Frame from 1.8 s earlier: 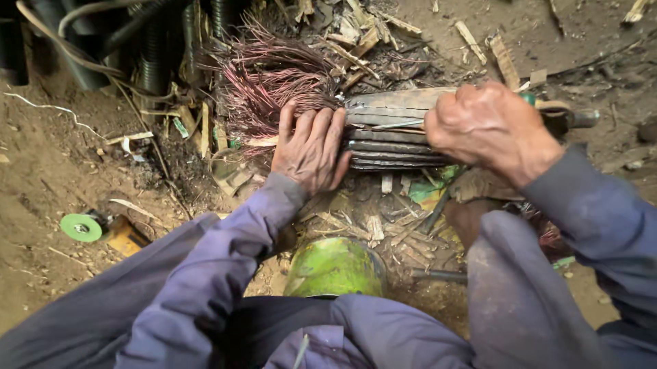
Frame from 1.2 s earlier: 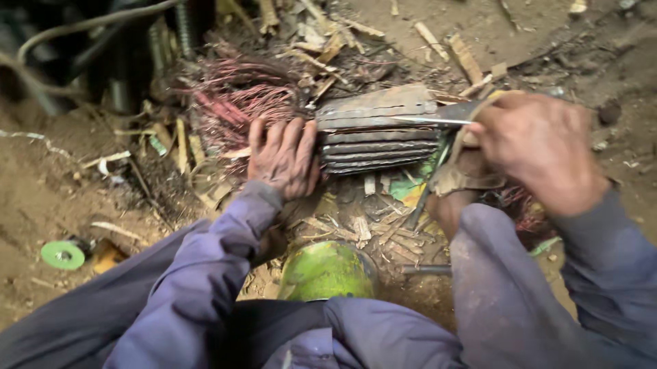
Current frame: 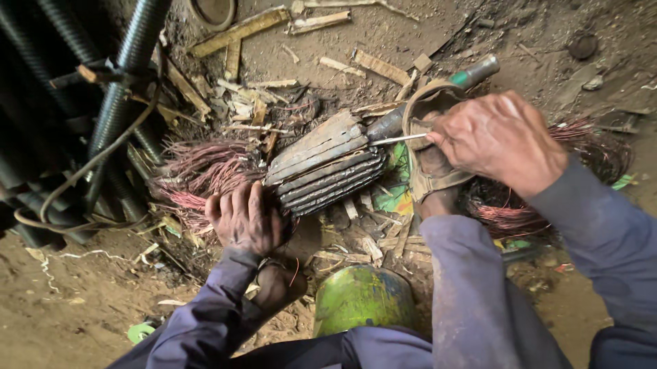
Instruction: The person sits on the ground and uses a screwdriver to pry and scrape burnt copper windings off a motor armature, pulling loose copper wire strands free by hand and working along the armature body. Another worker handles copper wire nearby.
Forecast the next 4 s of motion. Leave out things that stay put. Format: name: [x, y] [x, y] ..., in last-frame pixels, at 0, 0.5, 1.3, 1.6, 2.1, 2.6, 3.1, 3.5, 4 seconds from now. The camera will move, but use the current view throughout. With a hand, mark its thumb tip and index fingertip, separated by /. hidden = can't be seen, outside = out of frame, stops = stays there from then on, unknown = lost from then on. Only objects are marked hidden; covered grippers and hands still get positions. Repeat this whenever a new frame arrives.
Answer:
bundle of copper windings: [205, 179] [215, 170] [217, 178] stops
green-handled screwdriver: [433, 134] [440, 155] [445, 140] [448, 132] [458, 121] [458, 127] [446, 131] [426, 127] [482, 159]
flat wooden slot wedge: hidden hidden [325, 165] [325, 165] [325, 165] [325, 165] [336, 159] [344, 154] [355, 148]
left hand: [274, 210]/[257, 180] [268, 199]/[253, 168] [434, 159]/[435, 121] [451, 148]/[453, 114] [481, 135]/[470, 75] [470, 133]/[474, 106] [441, 135]/[445, 110] [418, 156]/[416, 120] [353, 157]/[357, 150]
right hand: [436, 135]/[437, 126] [439, 162]/[454, 163] [467, 120]/[472, 109] [455, 113]/[466, 112] [473, 104]/[481, 55] [492, 71]/outside [468, 92]/[463, 30] [405, 110]/[405, 95] [584, 99]/[562, 107]

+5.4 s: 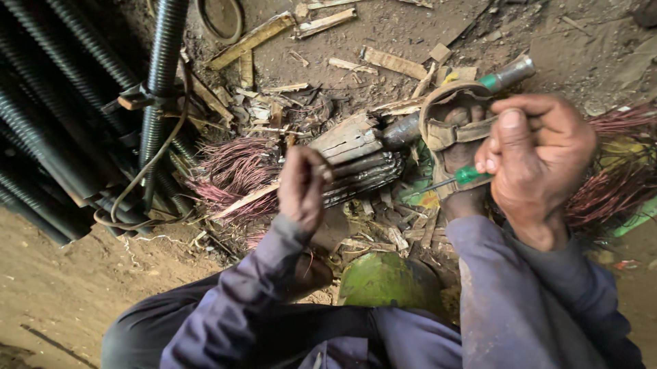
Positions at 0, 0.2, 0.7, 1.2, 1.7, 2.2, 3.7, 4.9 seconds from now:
slotted steel motor armature: [351, 159] [351, 159] [351, 159] [351, 159] [351, 159] [345, 160] [337, 162] [298, 196]
bundle of copper windings: [238, 176] [238, 176] [238, 176] [238, 176] [228, 192] [227, 188] [257, 211] [243, 262]
green-handled screwdriver: [459, 177] [457, 178] [447, 180] [444, 177] [417, 192] [416, 184] hidden hidden
flat wooden slot wedge: [322, 171] [273, 182] [308, 193] [112, 237] [173, 133] stops
pale insulation strip: [246, 200] [246, 200] [246, 200] [246, 200] hidden hidden hidden [240, 221]
left hand: [318, 164]/[320, 163] [263, 178]/[256, 173] [292, 188]/[301, 172] [56, 236]/[79, 223] [273, 203]/[268, 190] [274, 196]/[272, 179] [294, 198]/[298, 188] [238, 232]/[233, 218]
right hand: [508, 109]/[500, 116] [513, 110]/[504, 117] [495, 111]/[493, 117] [489, 103]/[486, 107] [441, 130]/[441, 140] [452, 130]/[453, 134] [375, 242]/[377, 236] [259, 203]/[240, 187]

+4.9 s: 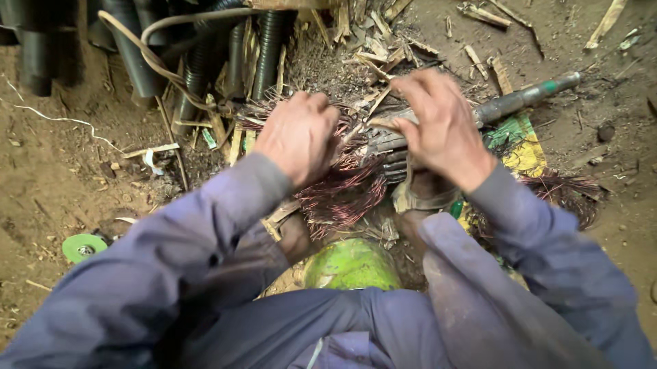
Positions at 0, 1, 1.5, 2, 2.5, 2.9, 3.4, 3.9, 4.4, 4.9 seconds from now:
slotted steel motor armature: [390, 141] [406, 129] stops
bundle of copper windings: [334, 179] [310, 150] [303, 149] [307, 149] [309, 153] [315, 153] [310, 149] [309, 147] [304, 150] [310, 157]
pale insulation strip: [351, 133] [368, 144] [362, 107] [365, 91] [369, 114] [382, 123] [355, 132] [318, 217] [356, 248] [362, 277]
left hand: [332, 145]/[329, 129] [360, 146]/[379, 130] [387, 119]/[389, 110] [382, 89]/[398, 88] [393, 133]/[392, 119] [408, 130]/[413, 137] [385, 140]/[393, 155] [343, 229]/[334, 232] [371, 255]/[368, 247] [377, 287]/[373, 279]
right hand: [396, 122]/[399, 95] [395, 146]/[391, 142] [387, 133]/[389, 133] [384, 154]/[386, 134] [380, 152]/[392, 149] [395, 171]/[392, 157] [379, 180]/[379, 164] [346, 233]/[336, 218] [366, 231]/[357, 220] [377, 267]/[371, 252]

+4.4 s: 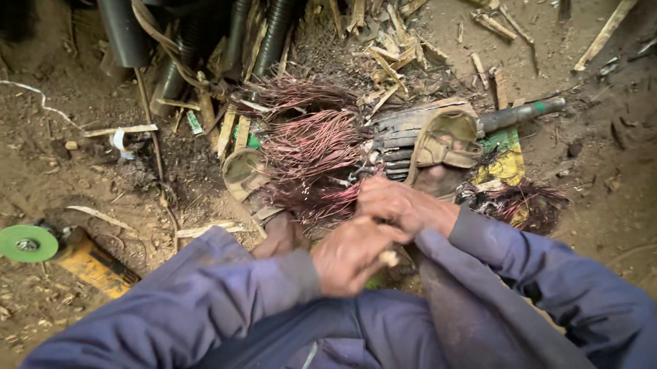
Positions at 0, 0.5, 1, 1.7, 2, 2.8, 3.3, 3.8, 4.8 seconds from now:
slotted steel motor armature: [411, 135] [411, 135] [411, 135] [411, 135] [411, 135] [411, 135] [411, 135] [411, 150] [407, 147]
bundle of copper windings: [310, 146] [313, 153] [320, 148] [314, 153] [325, 158] [323, 151] [320, 148] [316, 137] [313, 140]
pale insulation strip: [388, 258] [386, 286] [296, 135] [278, 237] [277, 144] stops
left hand: [382, 260]/[379, 253] [383, 293]/[380, 285] [310, 148]/[311, 159] [291, 231]/[288, 223] [375, 255]/[378, 235] [353, 201]/[358, 175] [364, 179]/[357, 170] [353, 148]/[363, 130] [352, 173]/[362, 143]
right hand: [372, 234]/[361, 223] [376, 271]/[370, 255] [353, 185]/[351, 181] [334, 223]/[319, 210] [384, 175]/[388, 156] [423, 151]/[426, 147] [420, 151]/[423, 148] [418, 152]/[424, 140] [422, 150]/[426, 148]

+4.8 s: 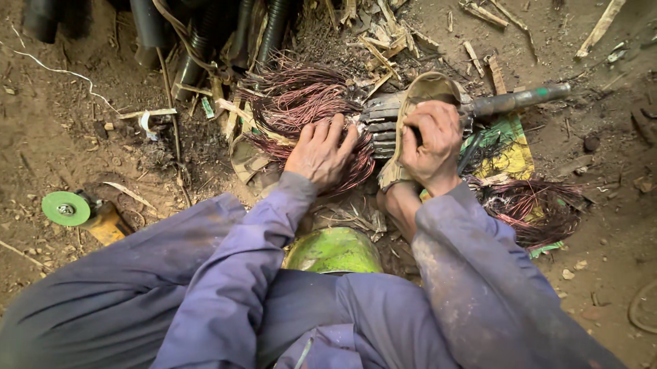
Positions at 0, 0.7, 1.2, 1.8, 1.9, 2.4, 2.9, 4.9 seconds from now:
left hand: [344, 154]/[353, 124] [339, 151]/[354, 123] [338, 123]/[356, 103] [347, 145]/[349, 114] [347, 144]/[349, 113] [351, 145]/[348, 113] [339, 144]/[347, 109] unknown

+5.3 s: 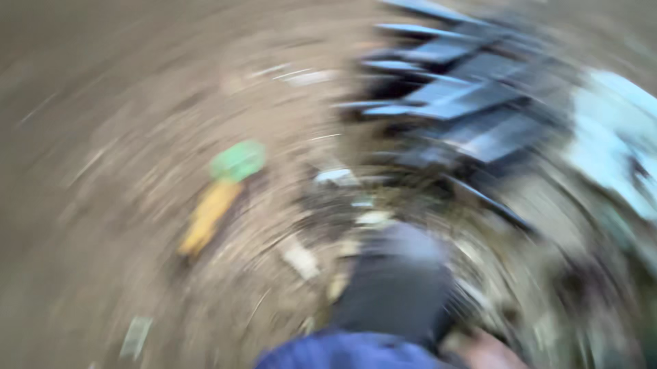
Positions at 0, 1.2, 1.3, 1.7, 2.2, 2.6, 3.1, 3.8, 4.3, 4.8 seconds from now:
slotted steel motor armature: [454, 295] [454, 295] [454, 295] [454, 295] [454, 295] [454, 295] [450, 294] [470, 302] [455, 306] [456, 302]
bundle of copper windings: hidden [473, 285] [461, 281] [445, 284] [427, 267] [429, 270] [437, 271] [463, 249] [426, 256] [416, 263]
right hand: [502, 354]/[493, 348] [484, 356]/[484, 349] [475, 356]/[476, 349] [505, 363]/[504, 351] [625, 367]/[626, 347] outside/[573, 360] outside/[591, 359] outside/[604, 366] outside outside/[559, 358]

